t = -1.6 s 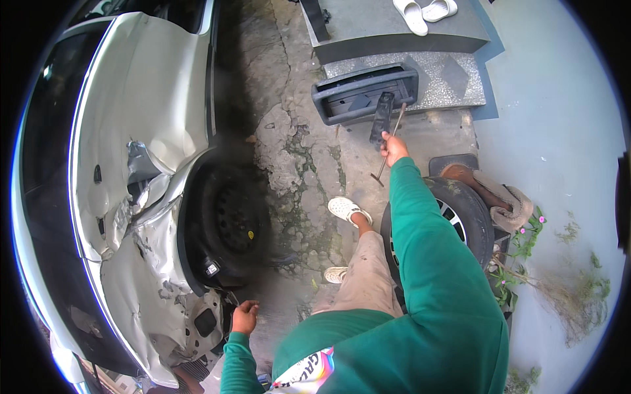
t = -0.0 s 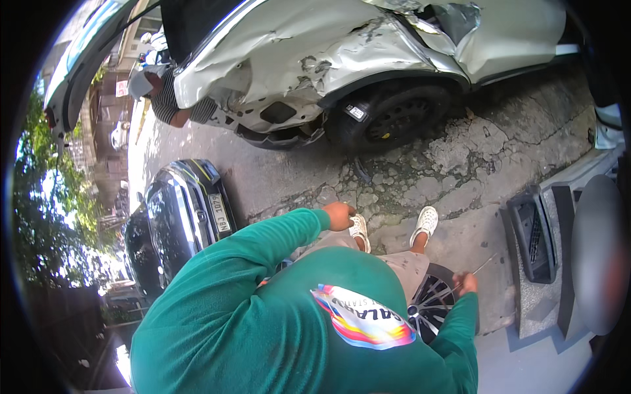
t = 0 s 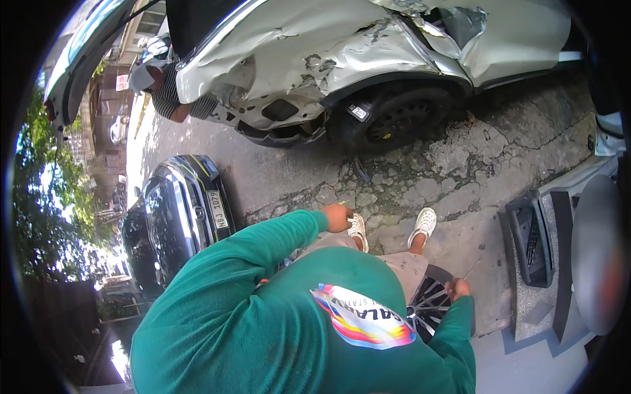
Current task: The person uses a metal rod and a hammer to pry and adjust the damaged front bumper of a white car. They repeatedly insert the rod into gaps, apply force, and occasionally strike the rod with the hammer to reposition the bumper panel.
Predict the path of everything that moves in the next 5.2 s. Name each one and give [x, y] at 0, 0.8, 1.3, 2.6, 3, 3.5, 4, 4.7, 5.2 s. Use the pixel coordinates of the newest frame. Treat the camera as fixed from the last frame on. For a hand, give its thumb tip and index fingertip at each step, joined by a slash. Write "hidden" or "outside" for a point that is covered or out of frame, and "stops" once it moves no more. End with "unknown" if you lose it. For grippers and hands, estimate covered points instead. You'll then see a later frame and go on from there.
dark T-handle metal rod with flat tip: [469, 272] [462, 258] [432, 245] [158, 113] [214, 72] [262, 47] [271, 50] [271, 54] [271, 57]
silver forked pry tool: hidden hidden hidden hidden [289, 34] [289, 34] [289, 34] [288, 37] [270, 31]
left hand: [350, 226]/[351, 216] [316, 215]/[315, 207] [278, 129]/[271, 113] [181, 115]/[187, 113] [233, 75]/[237, 71] [278, 55]/[282, 50] [283, 61]/[286, 61] [297, 47]/[298, 44] [261, 23]/[263, 21]
right hand: [456, 278]/[453, 279] [472, 275]/[472, 276] [442, 262]/[445, 254] [166, 127]/[160, 114] [188, 75]/[190, 62] [181, 85]/[188, 76] [177, 83]/[185, 83] [175, 90]/[183, 81] [177, 83]/[187, 81]

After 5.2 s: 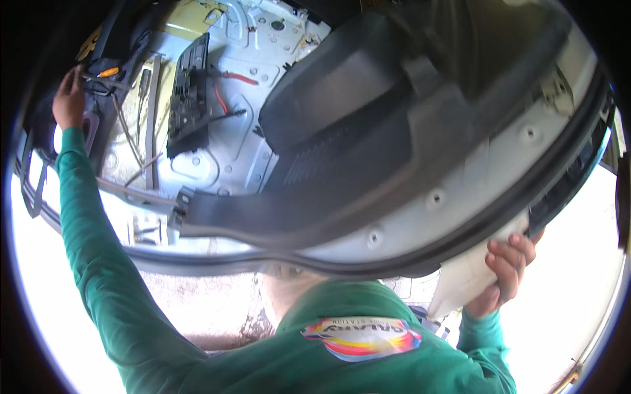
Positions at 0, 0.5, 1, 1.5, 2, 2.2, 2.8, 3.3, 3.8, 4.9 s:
silver forked pry tool: [101, 81] outside [391, 284] [366, 237] [357, 241] [362, 246] [340, 237] [342, 232] [321, 221] [320, 228]
left hand: [81, 69]/[78, 66] outside [353, 261]/[347, 255] [354, 234]/[347, 238] [349, 242]/[340, 246] [349, 250]/[338, 247] [337, 253]/[324, 234] [337, 247]/[323, 242] [321, 252]/[308, 247] [322, 271]/[311, 252]
right hand: [494, 288]/[490, 258] [474, 324]/[486, 302] [389, 289]/[383, 277] [353, 260]/[346, 245] [340, 250]/[331, 243] [349, 252]/[340, 244] [325, 260]/[320, 253] [329, 255]/[321, 251] [296, 257]/[296, 250] [284, 263]/[289, 248]

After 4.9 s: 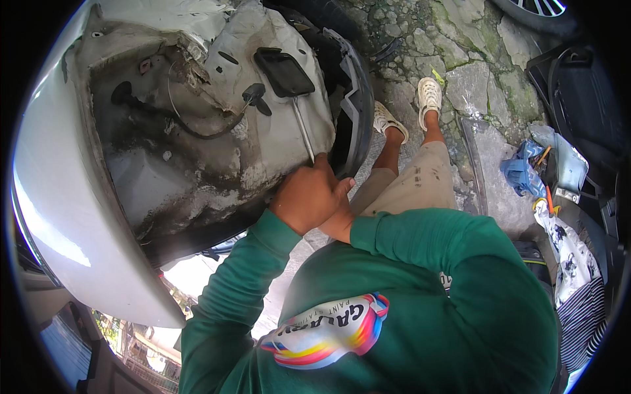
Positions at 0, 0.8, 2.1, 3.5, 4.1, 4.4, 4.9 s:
silver forked pry tool: [306, 138] [314, 139] [304, 138] [447, 24] [263, 7] outside outside
black rectangular plastic vent: [284, 73] [288, 69] [292, 74] [296, 81] [303, 62] [308, 50] [286, 76]
left hand: [349, 182]/[322, 169] [278, 87]/[275, 86] [284, 85]/[283, 78] [305, 60]/[270, 58] [313, 64]/[289, 83] [303, 31]/[290, 61] [248, 25]/[253, 21]
right hand: [298, 201]/[304, 179] [327, 171]/[330, 165] [309, 162]/[315, 150] [494, 27]/[485, 31] outside outside outside

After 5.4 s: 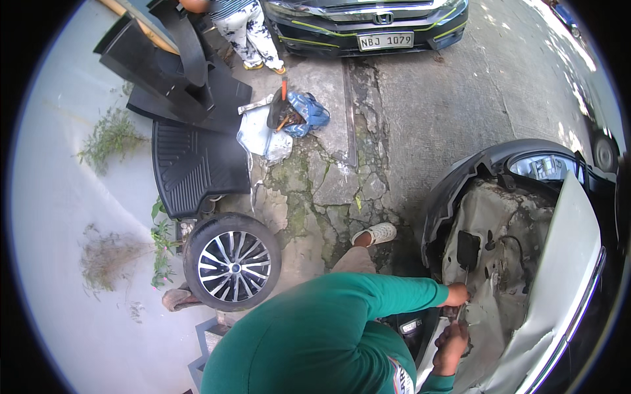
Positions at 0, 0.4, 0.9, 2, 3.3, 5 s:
silver forked pry tool: [458, 313] [454, 322] [466, 303] [466, 298] [462, 293] [437, 293]
black rectangular plastic vent: [467, 250] [467, 250] [467, 250] [467, 250] [468, 249] [405, 289]
left hand: [471, 298]/[460, 305] [464, 307]/[456, 311] [466, 311]/[461, 296] [467, 308]/[468, 278] [470, 251]/[467, 232] [389, 252]/[412, 255]
right hand: [457, 324]/[453, 325] [447, 332]/[451, 325] [455, 332]/[460, 325] [456, 325]/[462, 325] [442, 322]/[458, 307] [405, 315]/[411, 301]

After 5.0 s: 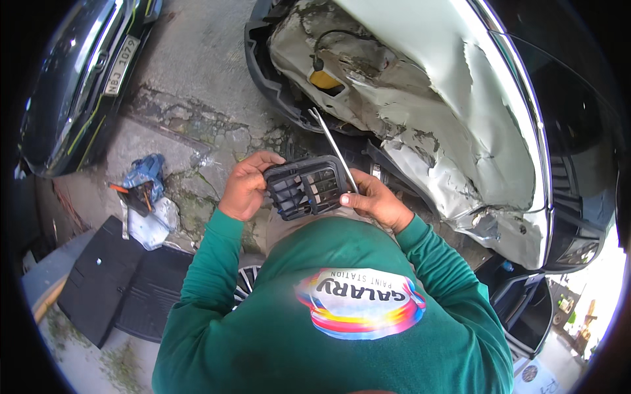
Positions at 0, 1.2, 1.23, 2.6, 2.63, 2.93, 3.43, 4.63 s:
silver forked pry tool: [336, 151] [348, 323] [348, 322] [382, 290] [373, 286] [354, 308] [407, 273] [402, 174]
black rectangular plastic vent: [307, 187] [350, 311] [353, 312] hidden hidden hidden hidden hidden
black wheel arch trim strip: hidden [404, 164] [404, 164] [404, 164] [404, 164] [404, 164] [391, 166] [386, 180]
left hand: [263, 184]/[280, 160] [326, 210]/[332, 199] [334, 211]/[339, 200] [297, 211]/[303, 195] [306, 200]/[314, 184] [367, 162]/[381, 143] [370, 171]/[375, 154] [374, 188]/[376, 183]
right hand: [339, 197]/[331, 181] [349, 311]/[347, 311] [350, 311]/[348, 312] [370, 300]/[369, 298] [366, 300]/[365, 298] [345, 323]/[348, 318] [405, 299]/[410, 284] [422, 195]/[419, 191]

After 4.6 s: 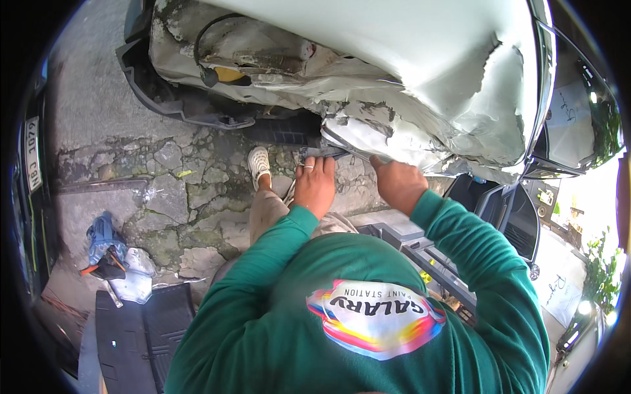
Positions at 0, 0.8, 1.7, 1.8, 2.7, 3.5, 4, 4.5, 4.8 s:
silver forked pry tool: [355, 152] [367, 150] hidden hidden hidden hidden hidden [420, 130] hidden
black wheel arch trim strip: [337, 155] [339, 154] [341, 146] [344, 146] [348, 151] [344, 149] [354, 149] [364, 148] [366, 149]
left hand: [328, 174]/[328, 168] [327, 178]/[326, 170] [333, 161]/[318, 157] [334, 163]/[320, 158] [341, 180]/[329, 181] [328, 176]/[316, 170] [352, 173]/[328, 158] [349, 178]/[346, 172] [349, 180]/[346, 175]
right hand: [384, 172]/[379, 165] [398, 164]/[399, 164] [375, 151]/[373, 150] [373, 149]/[373, 147] [392, 158]/[391, 156] [394, 159]/[393, 158] [388, 156]/[389, 154] [382, 147]/[383, 144] [395, 155]/[396, 152]

